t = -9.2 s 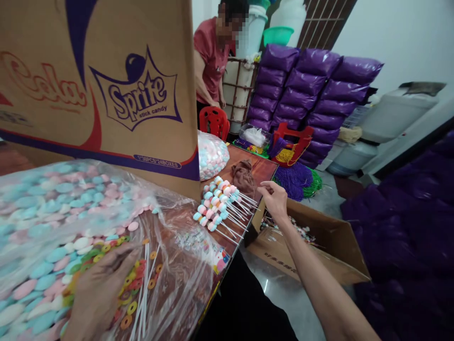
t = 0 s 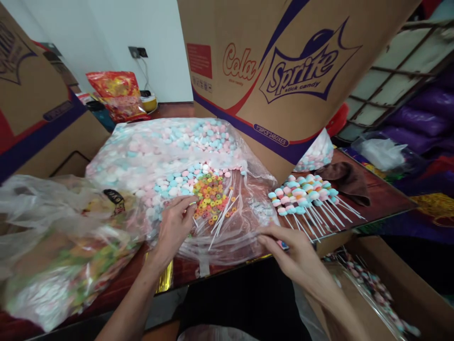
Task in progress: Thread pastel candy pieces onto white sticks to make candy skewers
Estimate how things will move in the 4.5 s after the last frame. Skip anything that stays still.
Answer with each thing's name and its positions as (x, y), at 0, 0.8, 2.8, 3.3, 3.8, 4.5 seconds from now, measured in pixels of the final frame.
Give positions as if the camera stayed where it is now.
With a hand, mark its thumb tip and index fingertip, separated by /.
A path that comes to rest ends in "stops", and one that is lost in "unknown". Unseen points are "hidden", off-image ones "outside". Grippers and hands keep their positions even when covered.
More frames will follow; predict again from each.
large clear bag of pastel candies: (181, 175) (181, 175) hidden (181, 160) (170, 163) hidden
right hand: (267, 243)/(261, 245) (214, 217)/(208, 212) (224, 229)/(226, 214) (244, 220)/(240, 219) (247, 222)/(244, 226) (274, 226)/(270, 211)

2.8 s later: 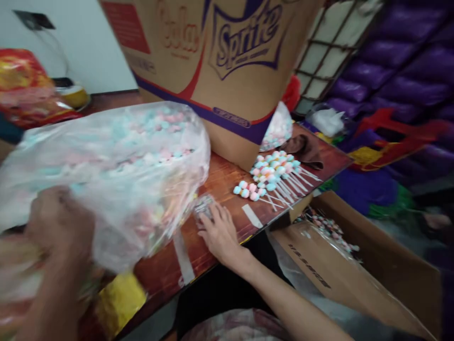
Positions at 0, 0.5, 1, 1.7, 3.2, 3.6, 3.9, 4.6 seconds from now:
large clear bag of pastel candies: hidden (116, 168) (112, 173) hidden (139, 177) stops
pastel candy skewer: (243, 190) (243, 190) (243, 190) (243, 190) (247, 190) (255, 193) (257, 203) (249, 210)
clear printed candy wrapper: hidden hidden hidden (239, 203) hidden (219, 191) (226, 191) (219, 192)
right hand: (202, 228)/(201, 212) (221, 213)/(217, 213) (224, 214)/(223, 218) (249, 213)/(243, 199) (264, 198)/(259, 200) (271, 207)/(267, 208) (280, 215)/(275, 215) (274, 223)/(268, 225)

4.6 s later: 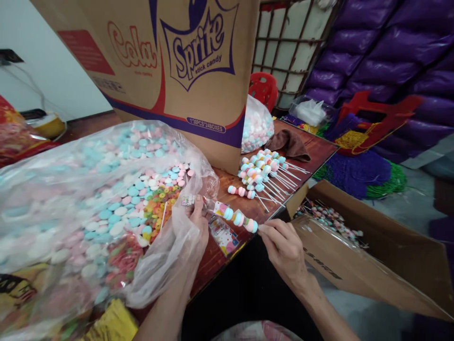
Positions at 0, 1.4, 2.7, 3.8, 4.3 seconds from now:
pastel candy skewer: (238, 218) (234, 218) (221, 204) (177, 216) (177, 207)
clear printed candy wrapper: (206, 204) (220, 197) (221, 202) (175, 214) (172, 205)
left hand: (202, 194)/(201, 195) (229, 200)/(234, 207) (232, 198)/(234, 207) (191, 231)/(193, 243) (171, 224)/(176, 231)
right hand: (264, 228)/(258, 231) (243, 234)/(245, 241) (237, 234)/(242, 252) (200, 258)/(209, 277) (228, 240)/(231, 250)

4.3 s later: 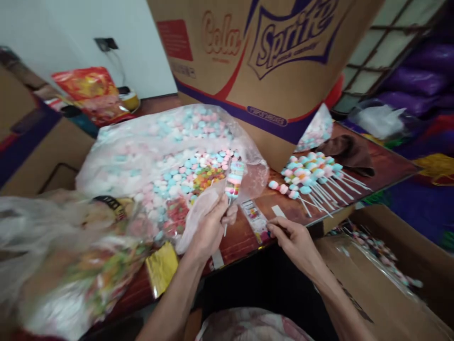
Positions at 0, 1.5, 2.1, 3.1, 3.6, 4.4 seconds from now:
pastel candy skewer: (233, 180) (159, 207) (209, 190) (260, 198) (256, 194) (250, 238)
clear printed candy wrapper: (234, 176) (159, 203) (210, 188) (261, 196) (257, 191) (250, 239)
gold twist tie: hidden hidden (211, 210) (257, 219) (254, 213) (263, 211)
left hand: (234, 191)/(231, 200) (167, 222)/(163, 232) (212, 206)/(204, 209) (253, 213)/(247, 216) (256, 210)/(250, 213) (241, 200)/(255, 215)
right hand: (267, 225)/(267, 234) (192, 217)/(196, 220) (221, 204)/(228, 196) (255, 212)/(256, 214) (257, 208)/(263, 214) (268, 211)/(264, 218)

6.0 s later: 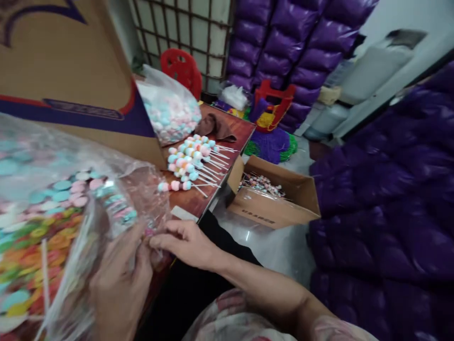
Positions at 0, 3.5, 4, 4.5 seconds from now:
pastel candy skewer: (119, 207) hidden hidden (21, 316)
clear printed candy wrapper: (117, 204) hidden hidden (50, 303)
crumpled white glove: hidden hidden (326, 115) (211, 184)
right hand: (149, 241)/(152, 250) (331, 134)/(320, 140) (341, 98)/(337, 106) (204, 179)/(208, 186)

